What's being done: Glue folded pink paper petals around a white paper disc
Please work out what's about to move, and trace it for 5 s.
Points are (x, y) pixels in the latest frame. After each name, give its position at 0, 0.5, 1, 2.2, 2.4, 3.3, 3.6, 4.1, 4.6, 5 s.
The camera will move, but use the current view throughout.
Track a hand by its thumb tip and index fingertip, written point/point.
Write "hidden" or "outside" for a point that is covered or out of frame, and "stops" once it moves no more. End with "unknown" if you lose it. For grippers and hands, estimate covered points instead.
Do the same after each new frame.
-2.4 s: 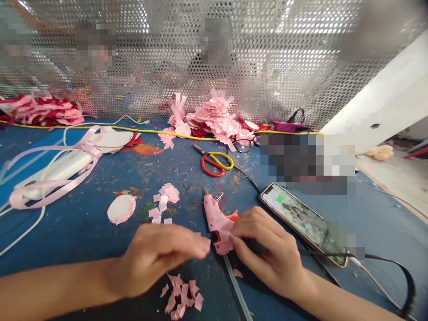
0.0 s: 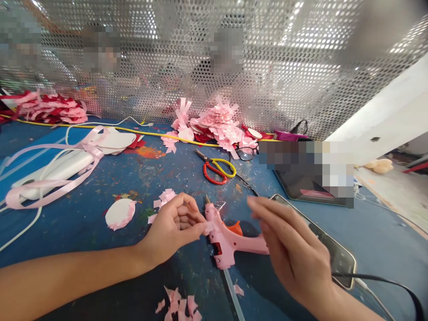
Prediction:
pink hot glue gun: (227, 239) (232, 229) (235, 242) (218, 226) stops
small pink paper petal: (209, 228) (190, 205) (189, 202) (199, 222) (212, 252) (215, 253) (216, 255) (213, 259) (212, 259) (215, 255)
left hand: (209, 225)/(194, 213) (193, 205)/(179, 189) (191, 201)/(176, 185) (199, 222)/(185, 197) (210, 252)/(199, 216) (208, 253)/(209, 241) (209, 255)/(210, 240) (206, 252)/(208, 239) (205, 255)/(207, 236) (208, 258)/(207, 233)
right hand: (262, 225)/(245, 208) (244, 236)/(233, 218) (238, 252)/(227, 231) (240, 236)/(227, 212) (220, 251)/(214, 241) (226, 252)/(220, 256) (225, 253)/(219, 257) (223, 258)/(219, 263) (220, 259)/(217, 261) (224, 254)/(220, 258)

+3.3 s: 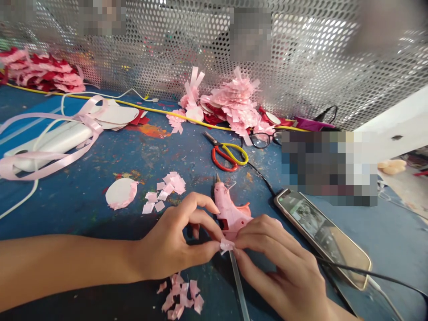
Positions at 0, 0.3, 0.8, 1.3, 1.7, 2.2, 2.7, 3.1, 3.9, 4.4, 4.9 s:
small pink paper petal: (227, 245) (227, 248) (224, 252) (224, 252) (227, 248) (228, 247) (227, 249) (224, 252) (221, 250) (225, 248) (226, 255)
left hand: (218, 244)/(220, 232) (219, 246)/(222, 232) (215, 243)/(221, 230) (214, 246)/(221, 228) (217, 249)/(220, 224) (217, 248)/(222, 224) (221, 248)/(221, 227) (217, 247)/(223, 230) (214, 248)/(216, 229) (218, 251)/(216, 231) (217, 257)/(220, 238)
right hand: (239, 246)/(234, 251) (238, 247)/(233, 251) (235, 252)/(231, 257) (231, 252)/(229, 255) (236, 248)/(233, 252) (238, 246)/(235, 252) (237, 247)/(234, 254) (232, 251)/(230, 259) (231, 253)/(224, 255) (231, 247)/(230, 256) (233, 250)/(253, 276)

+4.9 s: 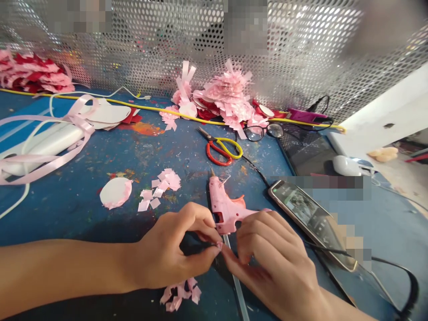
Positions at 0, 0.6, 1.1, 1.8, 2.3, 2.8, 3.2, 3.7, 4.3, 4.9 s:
small pink paper petal: (219, 245) (202, 239) (190, 243) hidden hidden hidden hidden hidden hidden hidden
bunch of folded pink petals: (181, 294) (181, 294) (181, 294) (181, 294) (194, 292) (179, 251) (168, 220) hidden hidden (151, 222)
small pink paper petal: (242, 255) (242, 255) (242, 255) (222, 276) (202, 298) (216, 267) (167, 217) hidden hidden hidden
left hand: (212, 248)/(213, 229) (202, 236)/(201, 223) (185, 236)/(197, 246) (150, 280)/(178, 267) outside/(208, 277) (205, 297)/(185, 290) (180, 187)/(169, 206) (175, 176)/(167, 201) (144, 160)/(133, 180) (166, 183)/(171, 196)
right hand: (227, 240)/(246, 264) (231, 255)/(241, 277) (256, 227)/(266, 241) unknown

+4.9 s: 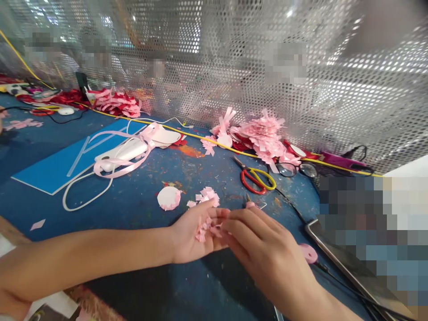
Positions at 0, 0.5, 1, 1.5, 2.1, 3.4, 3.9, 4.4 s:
bunch of folded pink petals: (208, 229) (209, 231) hidden hidden (256, 176) stops
left hand: (214, 200)/(225, 211) (221, 203)/(225, 217) (214, 191)/(202, 208) (248, 164)/(236, 185) (226, 155)/(242, 143) (254, 147)/(236, 161) (359, 256)/(323, 280) (349, 294)/(291, 224)
right hand: (227, 231)/(223, 237) (219, 239)/(221, 223) (254, 211)/(277, 244) unknown

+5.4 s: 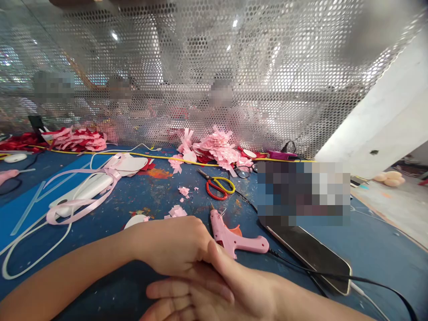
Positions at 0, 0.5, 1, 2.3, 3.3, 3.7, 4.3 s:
left hand: (225, 281)/(209, 292) (230, 280)/(206, 305) (241, 226)/(202, 264) (230, 214)/(192, 246) (229, 227)/(198, 272) (227, 239)/(200, 276) (220, 234)/(201, 251)

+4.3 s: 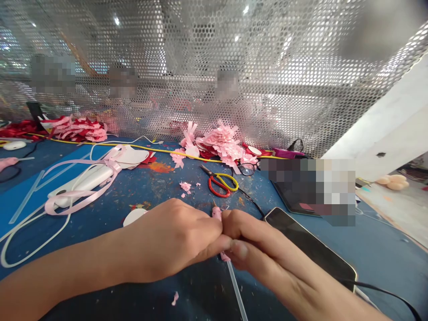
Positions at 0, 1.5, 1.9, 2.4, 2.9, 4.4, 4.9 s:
left hand: (228, 237)/(205, 253) (223, 207)/(228, 209) (219, 200)/(214, 209) (207, 212)/(212, 211) (219, 257)/(193, 272) (190, 171)/(167, 179) (187, 175)/(174, 184)
right hand: (230, 241)/(243, 265) (225, 208)/(234, 227) (223, 206)/(227, 219) (238, 195)/(244, 207) (238, 200)/(244, 212) (175, 204)/(169, 202) (180, 202)/(178, 206)

